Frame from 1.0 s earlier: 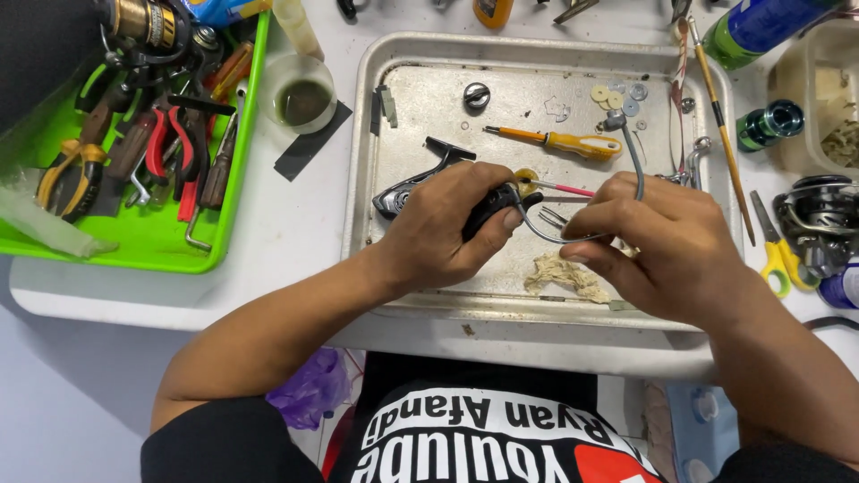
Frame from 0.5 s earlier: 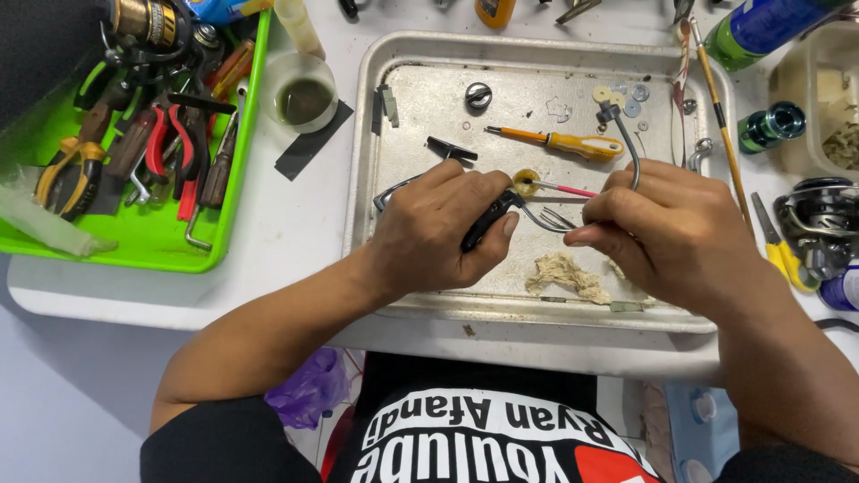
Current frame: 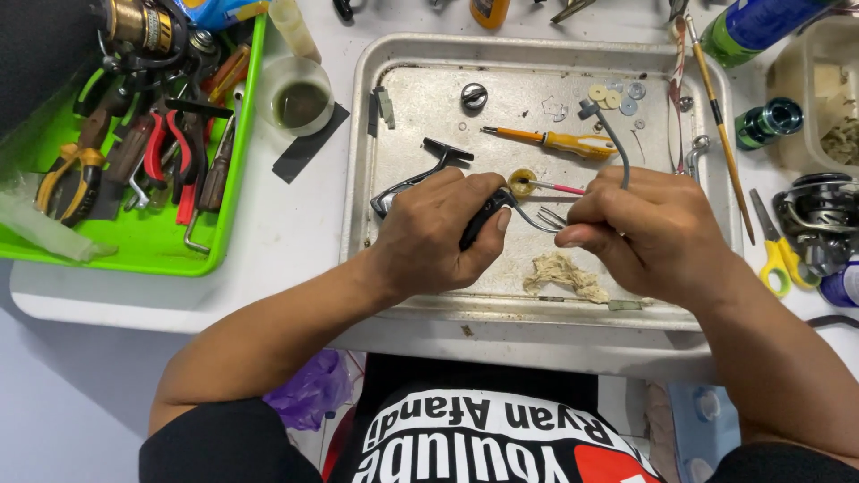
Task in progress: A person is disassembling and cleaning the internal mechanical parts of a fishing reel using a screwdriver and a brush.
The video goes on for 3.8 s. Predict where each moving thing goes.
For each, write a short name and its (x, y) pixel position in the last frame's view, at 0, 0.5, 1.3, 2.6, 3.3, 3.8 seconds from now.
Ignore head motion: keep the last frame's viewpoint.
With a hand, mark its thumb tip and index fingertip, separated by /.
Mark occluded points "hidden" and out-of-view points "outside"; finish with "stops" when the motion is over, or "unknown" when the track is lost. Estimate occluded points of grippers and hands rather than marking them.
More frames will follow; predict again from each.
left hand: (507, 215)/(504, 190) (505, 215)/(510, 194) (494, 210)/(507, 179) (519, 254)/(530, 220) (515, 254)/(518, 218) (504, 257)/(512, 213)
right hand: (562, 236)/(576, 228) (562, 237)/(575, 229) (543, 230)/(524, 229) (570, 184)/(562, 199) (561, 202)/(564, 190) (550, 215)/(559, 202)

